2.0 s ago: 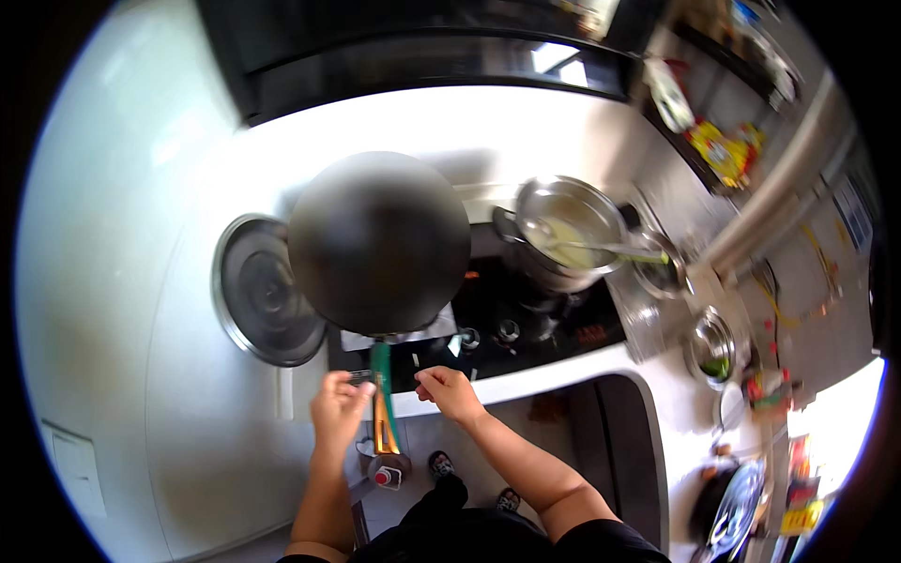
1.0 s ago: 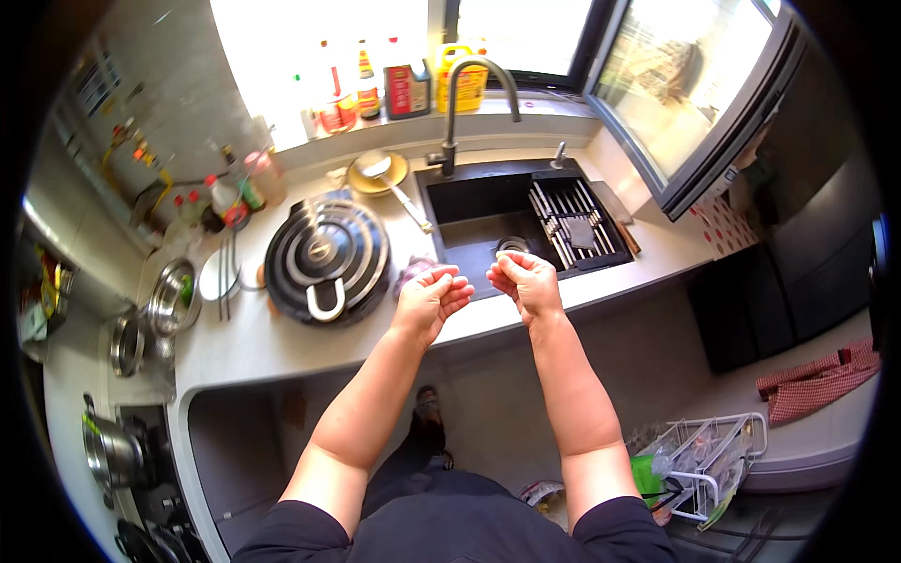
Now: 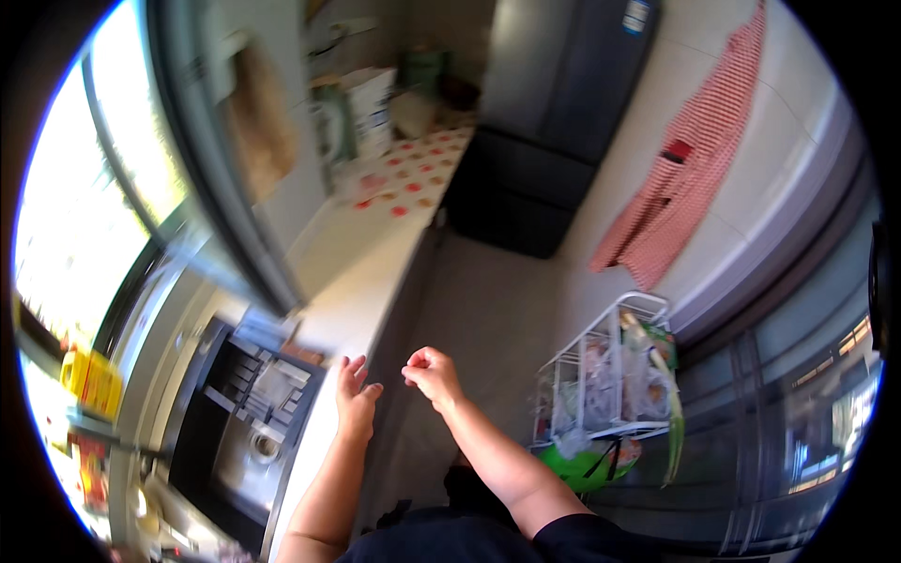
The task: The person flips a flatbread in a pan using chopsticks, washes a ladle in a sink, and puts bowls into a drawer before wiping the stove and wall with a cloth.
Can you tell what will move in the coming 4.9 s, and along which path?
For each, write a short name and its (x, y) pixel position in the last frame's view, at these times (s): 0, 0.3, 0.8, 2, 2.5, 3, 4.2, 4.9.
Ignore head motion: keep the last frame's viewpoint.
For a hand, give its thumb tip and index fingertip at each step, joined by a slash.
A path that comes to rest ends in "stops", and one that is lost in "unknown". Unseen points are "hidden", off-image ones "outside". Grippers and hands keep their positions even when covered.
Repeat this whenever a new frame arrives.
left hand: (379, 387)/(364, 357) (534, 295)/(531, 271) (615, 193)/(634, 213) (622, 219)/(625, 221) (628, 246)/(632, 240) (621, 212)/(616, 220) outside outside
right hand: (402, 365)/(409, 362) (623, 242)/(647, 239) (656, 204)/(641, 199) (613, 245)/(647, 234) (639, 233)/(628, 231) (651, 232)/(622, 215) outside/(225, 560) outside

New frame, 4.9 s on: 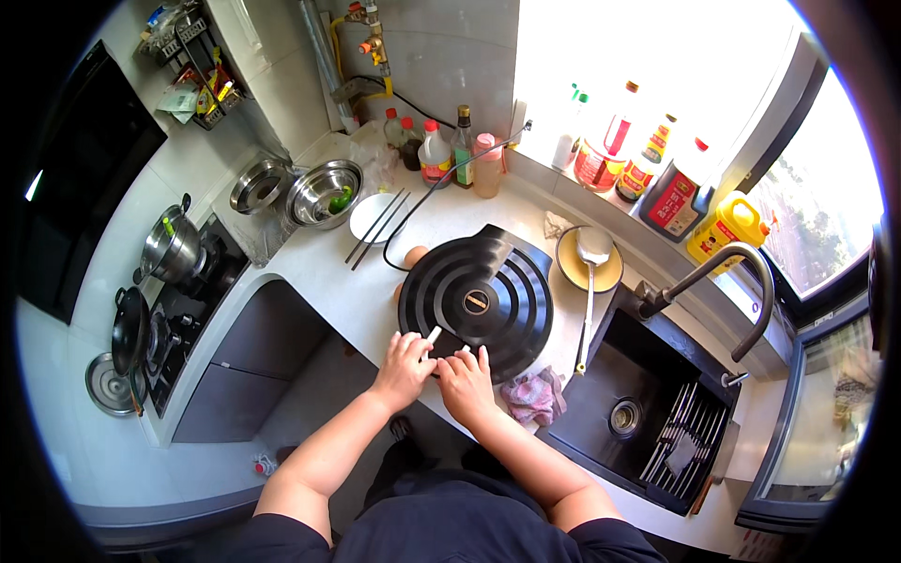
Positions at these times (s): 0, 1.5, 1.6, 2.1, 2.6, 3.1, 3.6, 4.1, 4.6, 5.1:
black electric griddle lid: (476, 303) (550, 181) (550, 179) stops
pair of black chopsticks: (377, 228) (377, 228) (377, 228) (382, 217) (379, 214) (462, 342) (478, 381) (542, 353) (574, 360) (551, 360)
left hand: (430, 371)/(430, 365) (434, 173)/(444, 175) (432, 183)/(442, 183) (382, 232)/(359, 217) (364, 241)/(363, 239) (401, 346)/(417, 332) (408, 330)/(410, 324) (416, 342)/(419, 334) (408, 343)/(411, 336) (414, 346)/(418, 341)
right hand: (440, 378)/(443, 365) (589, 115)/(589, 134) (601, 103)/(591, 128) (607, 120)/(614, 128) (413, 324)/(423, 315) (444, 357)/(441, 347) (470, 374)/(476, 376) (540, 344)/(544, 343) (581, 337)/(586, 335) (582, 359)/(576, 364)

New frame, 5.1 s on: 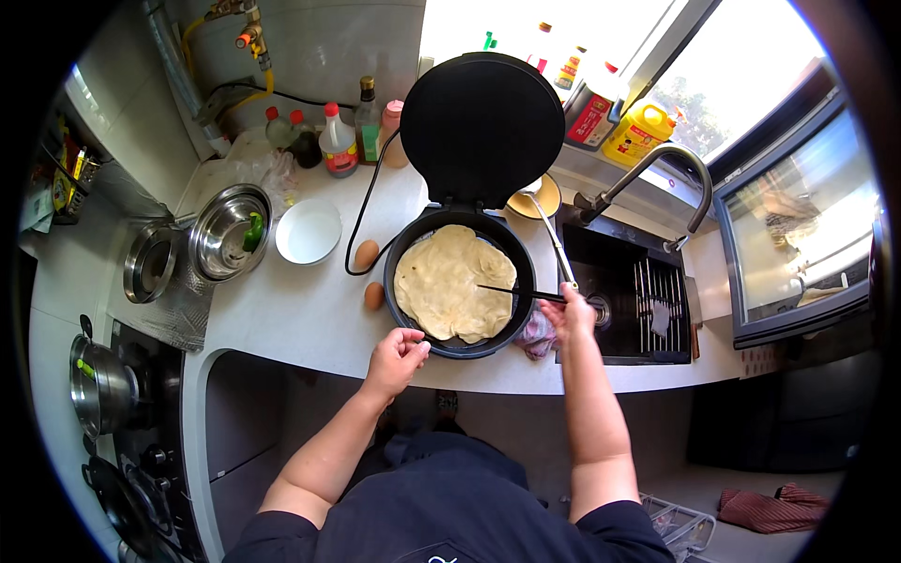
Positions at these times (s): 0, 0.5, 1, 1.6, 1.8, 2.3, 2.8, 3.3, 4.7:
pair of black chopsticks: (532, 294) (538, 244) (510, 324) (507, 349) (490, 353) (433, 315) (446, 320) (329, 321) (314, 245)
round flatbread: (453, 283) (469, 261) (455, 278) stops
left hand: (426, 344)/(423, 337) (420, 327)/(417, 319) (431, 363)/(428, 356) (444, 375)/(439, 369) (442, 374)/(437, 366) (425, 363)/(420, 355) (419, 362)/(418, 358) (332, 319)/(347, 325) (296, 273)/(288, 269)
right hand: (567, 281)/(560, 288) (566, 234)/(562, 225) (525, 320)/(522, 310) (506, 354)/(512, 346) (481, 359)/(486, 352) (430, 328)/(434, 320) (443, 334)/(448, 324) (378, 362)/(357, 341) (334, 316)/(336, 322)

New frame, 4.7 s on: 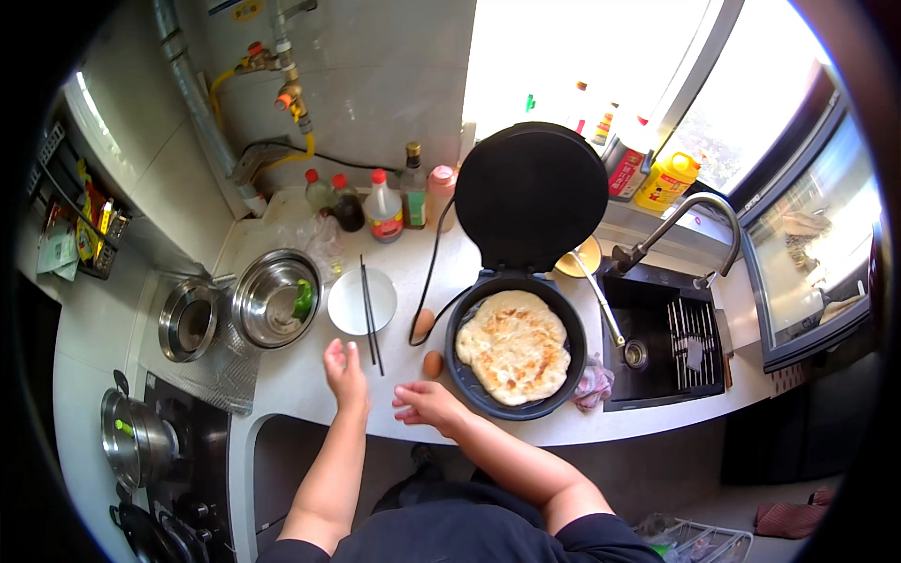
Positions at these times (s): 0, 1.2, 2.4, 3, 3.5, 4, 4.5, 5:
black electric griddle lid: (531, 193) (526, 258) (514, 342) stops
steel ladle with cream handle: (595, 291) (595, 291) (595, 291) (624, 299) (681, 340) (675, 343) (680, 352) (674, 357)
left hand: (350, 344)/(339, 339) (483, 357)/(462, 338) (601, 387)/(585, 373) (619, 361)/(614, 359) (627, 294)/(626, 271) (639, 304)/(626, 293) (635, 324)/(621, 316) (654, 357)/(654, 368)
right hand: (395, 387)/(394, 391) (554, 231)/(548, 239) (614, 332)/(616, 326) (623, 328)/(610, 325) (658, 346)/(649, 350) (652, 345)/(645, 350) (654, 364)/(652, 373) (654, 366)/(650, 375)

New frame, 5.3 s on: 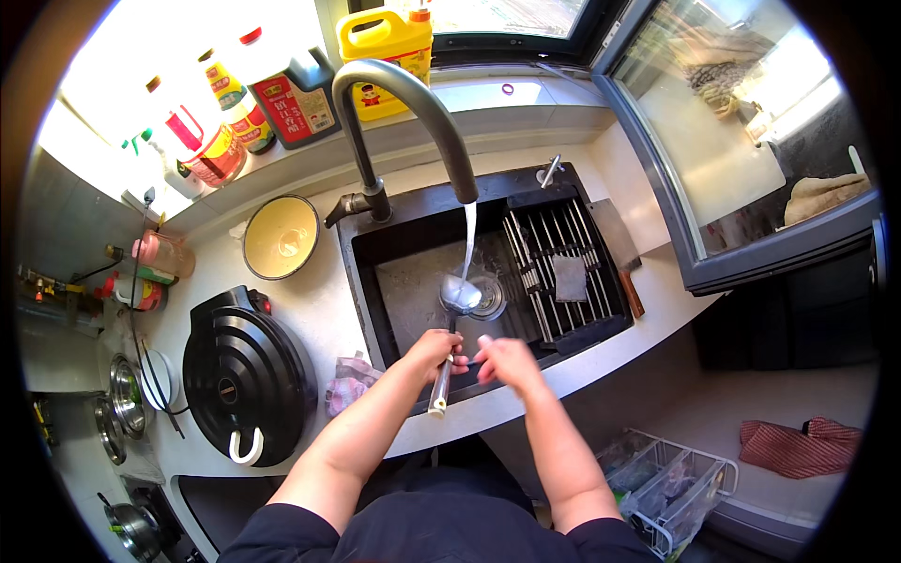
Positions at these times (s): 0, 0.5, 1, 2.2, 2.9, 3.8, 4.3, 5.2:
steel ladle with cream handle: (450, 341) (462, 337) (469, 359) (461, 314) (458, 314) (453, 318) (462, 317) (443, 315)
gray scouring cloth: (569, 277) (566, 285) (451, 292) (466, 300) (457, 294) (554, 259) (567, 277) (567, 277)
left hand: (462, 334)/(464, 340) (466, 340)/(466, 343) (480, 367)/(479, 361) (469, 328)/(468, 318) (445, 350)/(448, 320) (435, 364)/(443, 332) (419, 262)/(380, 243) (437, 362)/(412, 332)
right hand: (485, 335)/(484, 357) (570, 288)/(565, 278) (465, 298)/(453, 292) (475, 312)/(459, 303) (476, 296)/(466, 288) (542, 274)/(538, 254) (457, 322)/(450, 316) (418, 320)/(433, 310)

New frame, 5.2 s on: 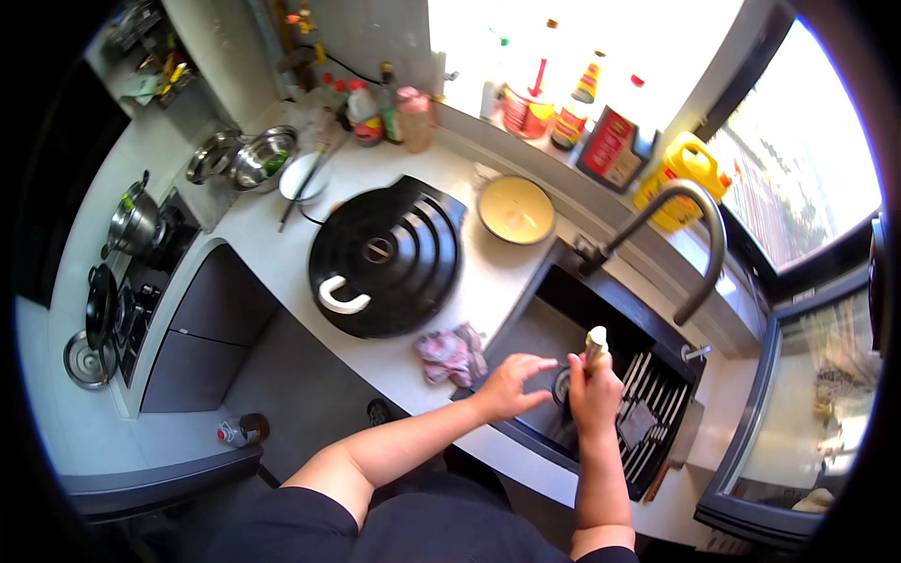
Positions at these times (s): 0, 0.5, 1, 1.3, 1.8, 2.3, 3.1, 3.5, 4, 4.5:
steel ladle with cream handle: (593, 369) (222, 219) (167, 148) (195, 95) (217, 5) (218, 5) (214, 14) stops
yellow bowl: (515, 210) (515, 210) (515, 210) (515, 210) (515, 210) (515, 210) (515, 210) (515, 210) (522, 220) (563, 303)
left hand: (545, 393)/(553, 360) (233, 281)/(236, 234) (176, 154)/(171, 141) (194, 89)/(199, 82) outside outside (238, 127)/(240, 120) (269, 198)/(279, 182) (462, 222)/(471, 223) (499, 275)/(506, 215)
right hand: (573, 357)/(586, 360) (211, 214)/(226, 207) (156, 149)/(171, 135) (194, 105)/(204, 84) (212, 8)/outside (214, 4)/outside (239, 156)/(251, 150) (299, 198)/(317, 188) (525, 247)/(525, 257) (524, 293)/(509, 269)

